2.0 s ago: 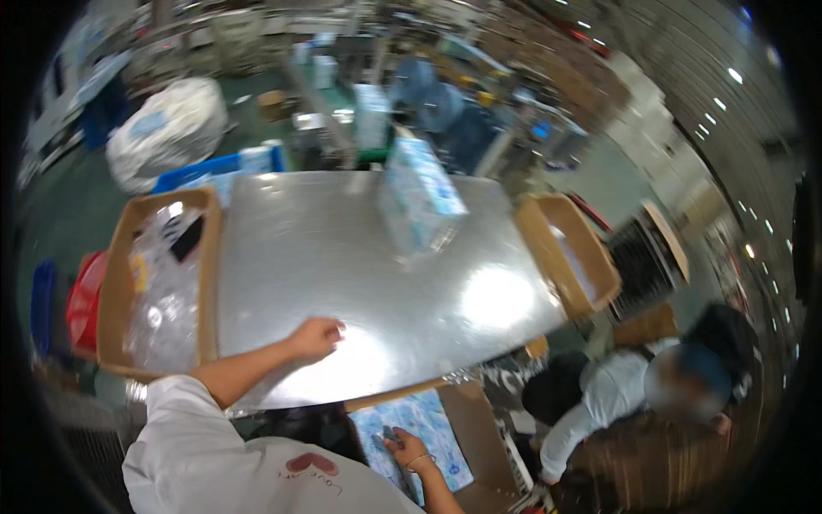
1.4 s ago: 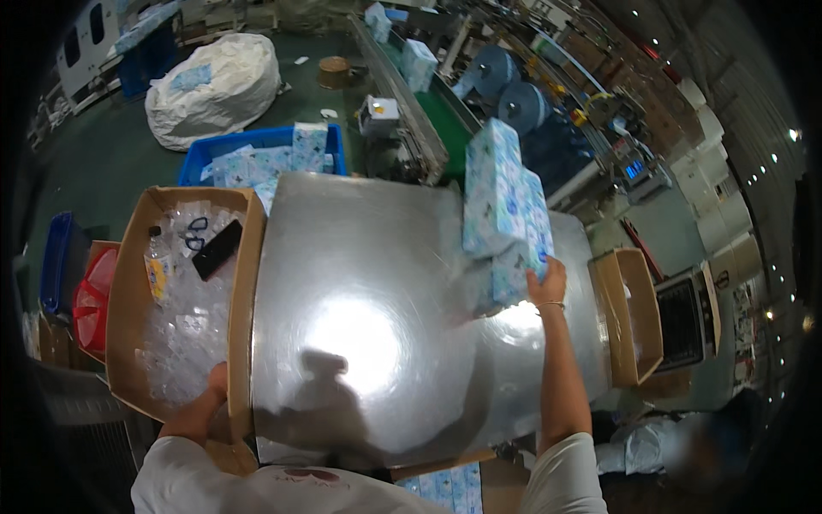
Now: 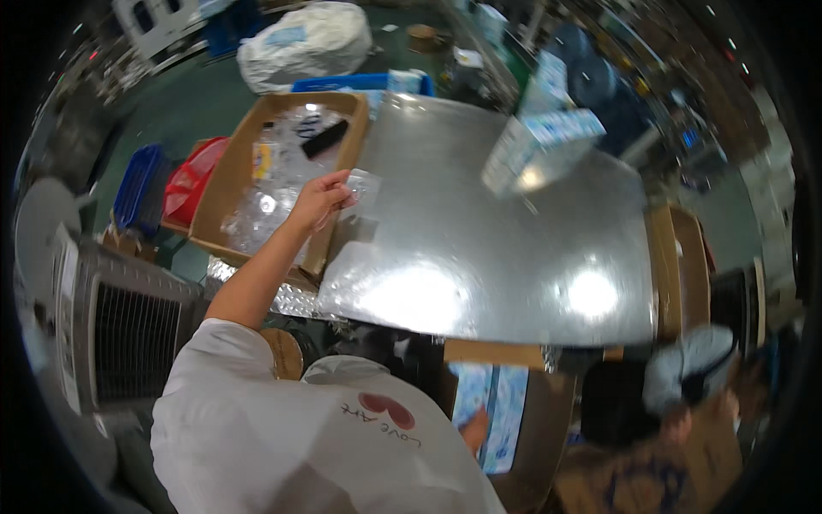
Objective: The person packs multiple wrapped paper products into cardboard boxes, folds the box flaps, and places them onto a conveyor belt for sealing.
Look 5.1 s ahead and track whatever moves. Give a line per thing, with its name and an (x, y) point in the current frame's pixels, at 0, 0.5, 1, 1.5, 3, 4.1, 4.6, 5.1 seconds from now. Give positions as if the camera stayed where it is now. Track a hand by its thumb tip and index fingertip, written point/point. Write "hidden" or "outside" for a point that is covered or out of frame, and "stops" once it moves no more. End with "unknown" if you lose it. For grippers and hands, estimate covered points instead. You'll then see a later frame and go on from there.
brown MANHUA cardboard box: (514, 418) (514, 418) (514, 418) (514, 418) (514, 418) (520, 441) (530, 453) outside
pair of blue floral tissue packs: hidden (534, 137) (534, 137) (550, 123) (491, 254) (480, 417) hidden hidden
small clear plastic hook: (362, 189) (526, 387) (503, 282) hidden hidden hidden hidden hidden
left hand: (345, 189)/(348, 173) (521, 394)/(524, 387) (494, 279)/(500, 279) (529, 124)/(522, 92) (482, 137)/(486, 143) (481, 383)/(499, 384) (505, 390)/(538, 368) (515, 429)/(527, 409)
right hand: (444, 423)/(482, 402) (434, 412)/(472, 393) (513, 359)/(515, 364) (502, 396)/(513, 388) (521, 325)/(519, 328) (483, 438)/(500, 455) (502, 454)/(514, 468) (531, 484)/(540, 494)

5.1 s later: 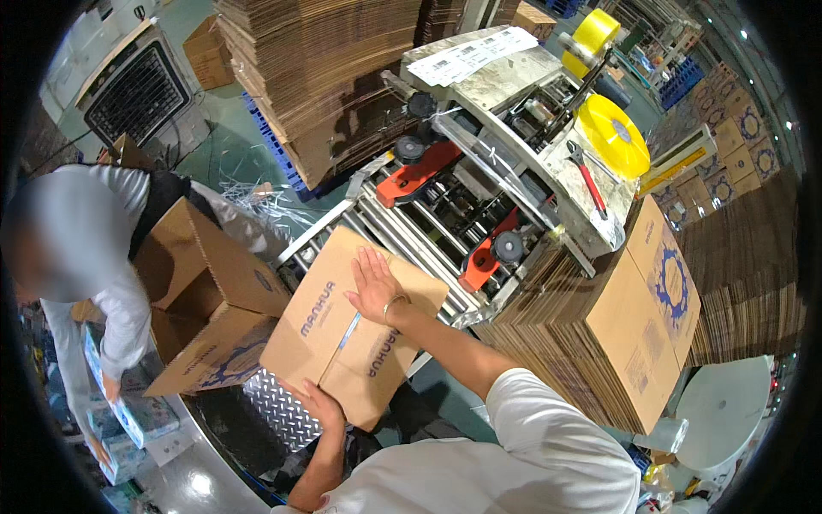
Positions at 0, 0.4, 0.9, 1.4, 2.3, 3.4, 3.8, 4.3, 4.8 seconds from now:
brown MANHUA cardboard box: (353, 328) (459, 220) (518, 246) (518, 246) hidden hidden hidden hidden hidden
brown MANHUA cardboard box: (646, 308) (646, 308) (646, 308) (646, 308) (663, 320) (587, 221) (326, 454) (316, 421) (288, 463)
left hand: (305, 381)/(282, 376) (354, 264)/(332, 257) (342, 399)/(337, 397) (303, 391)/(305, 390) (329, 395)/(326, 392) (339, 419)/(332, 378) (177, 442)/(172, 420) (194, 437)/(166, 401) (223, 443)/(183, 412)
right hand: (353, 287)/(361, 254) (406, 237)/(417, 209) (581, 336)/(594, 321) (581, 326)/(589, 309) (584, 284)/(591, 271) unknown

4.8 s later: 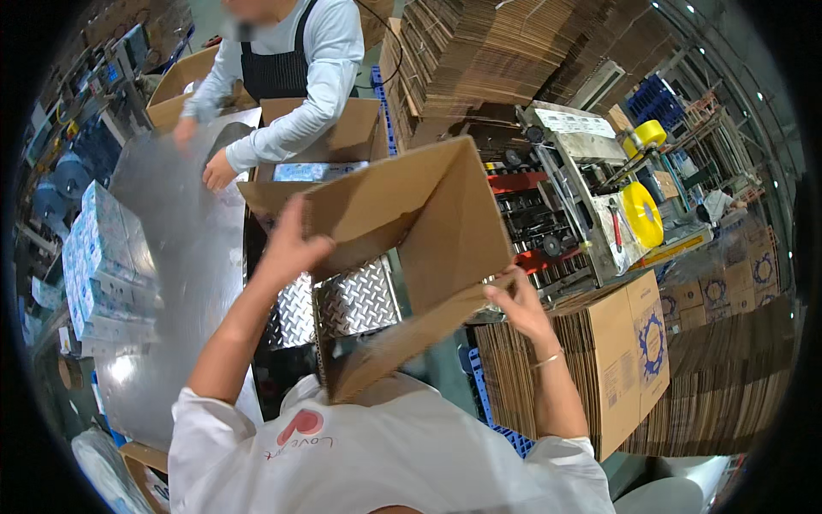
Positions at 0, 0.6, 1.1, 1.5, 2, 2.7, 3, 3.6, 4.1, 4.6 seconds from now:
brown MANHUA cardboard box: (392, 263) (401, 292) (393, 283) (316, 293) (392, 260) (362, 274) (392, 281) (352, 250) (335, 243) (351, 241)
left hand: (319, 238)/(299, 197) (368, 399)/(360, 376) (346, 266)/(307, 235) (232, 252)/(226, 252) (309, 252)/(306, 242) (291, 271)/(288, 242) (326, 312)/(313, 285) (193, 486)/(191, 494) (244, 471)/(244, 477) outside/(200, 509)
right hand: (489, 290)/(503, 270) (428, 347)/(447, 343) (434, 282)/(431, 266) (441, 302)/(428, 313) (377, 303)/(381, 303) (474, 281)/(468, 273) (474, 267)/(467, 260) (400, 239)/(398, 234) (337, 172)/(336, 164) (383, 180)/(380, 172)

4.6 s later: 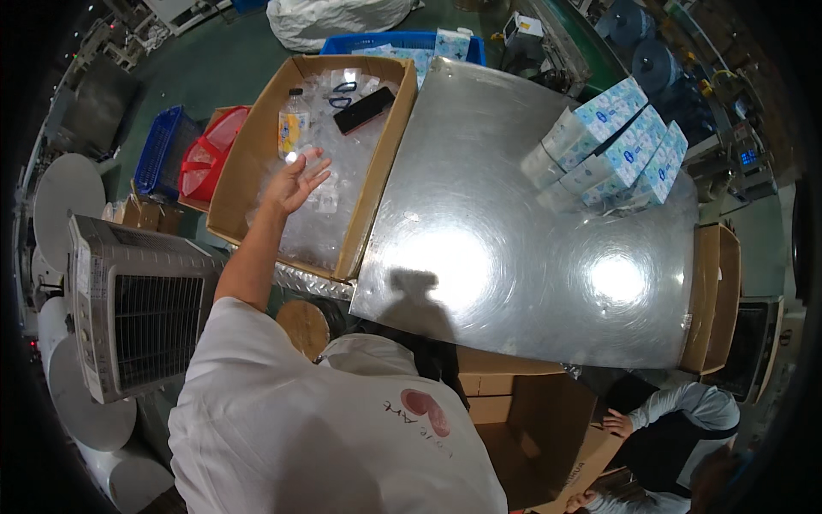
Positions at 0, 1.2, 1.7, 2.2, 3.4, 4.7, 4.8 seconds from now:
brown MANHUA cardboard box: (533, 430) (501, 427) stops
small clear plastic hooks: (306, 161) (358, 189) (506, 452) (495, 449) hidden hidden hidden
three blue floral tissue packs: (614, 148) (614, 148) (614, 148) (614, 148) (614, 148) (577, 233) (566, 247)
left hand: (301, 155)/(314, 150) (357, 172)/(373, 174) (505, 432)/(523, 439) (492, 441)/(507, 452) (463, 356)/(477, 349) (526, 240)/(522, 208) (513, 203)/(512, 204)
right hand: (567, 485)/(573, 482) (500, 494)/(520, 501) (526, 451)/(524, 434) (508, 443)/(498, 436) (468, 440)/(466, 436) (600, 315)/(598, 298) (603, 295)/(594, 286)

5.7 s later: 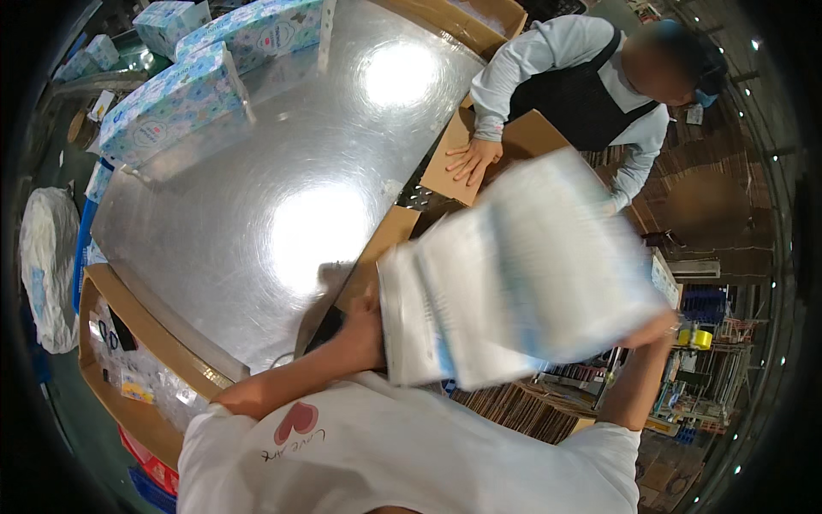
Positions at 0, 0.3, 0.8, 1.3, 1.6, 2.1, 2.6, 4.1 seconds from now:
three blue floral tissue packs: (520, 276) (476, 313) (447, 313) (447, 291) stops
blue floral tissue pack: (173, 109) (173, 109) (173, 109) (173, 109) (173, 109) (173, 109) (182, 146) (241, 179)
blue floral tissue pack: hidden hidden hidden hidden hidden (113, 34) (113, 34) (398, 134)
left hand: (394, 351)/(400, 319) (455, 342)/(457, 290) (440, 320)/(429, 285) (420, 302)/(395, 279) (411, 282)/(402, 276) (311, 254)/(306, 246) (193, 218)/(164, 214) (213, 250)/(200, 188)
right hand: (606, 340)/(587, 260) (485, 289)/(480, 262) (453, 314)/(446, 288) (428, 316)/(433, 305) (411, 325)/(420, 328) (347, 240)/(352, 234) (183, 174)/(187, 121) (436, 129)/(448, 84)

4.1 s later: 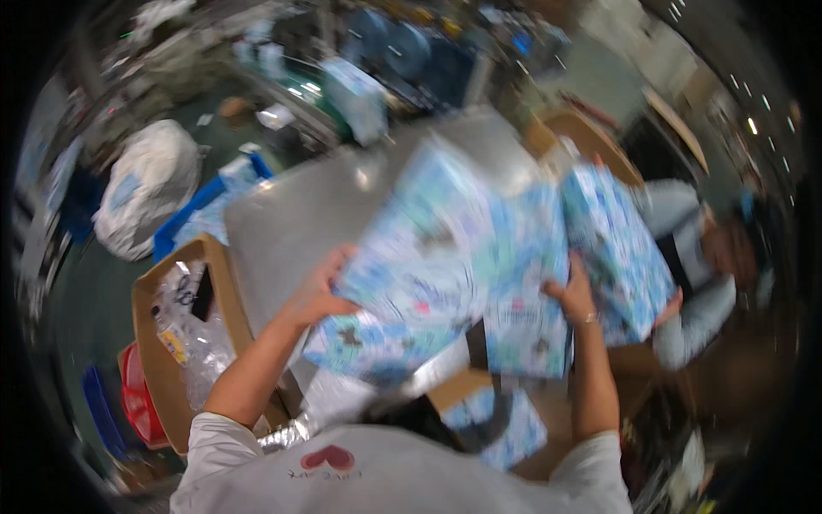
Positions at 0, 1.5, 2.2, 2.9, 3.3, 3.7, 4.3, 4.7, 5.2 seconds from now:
brown MANHUA cardboard box: (501, 424) (501, 424) (501, 424) (501, 424) (527, 413) (550, 427) (565, 443) (635, 456) (650, 476)
blue floral tissue pack: (405, 270) hidden (528, 450) (528, 450) (528, 450) hidden hidden hidden hidden
blue floral tissue pack: (527, 283) hidden (558, 429) (558, 429) (558, 429) (558, 429) hidden hidden hidden
blue floral tissue pack: (353, 100) (407, 135) (613, 396) (624, 409) (624, 409) (624, 409) hidden hidden hidden
left hand: (365, 308)/(371, 260) (390, 365)/(380, 319) (580, 390)/(577, 356) (543, 374)/(535, 351) (507, 351)/(494, 349) (516, 440)/(550, 412) (539, 416)/(531, 387) (607, 425)/(603, 406) (515, 432)/(513, 427)
right hand: (549, 285)/(564, 251) (425, 184)/(454, 160) (566, 464)/(594, 442) (587, 466)/(609, 459) (575, 463)/(577, 470) (605, 419)/(603, 424) (594, 441)/(600, 443) (628, 446)/(639, 445) outside

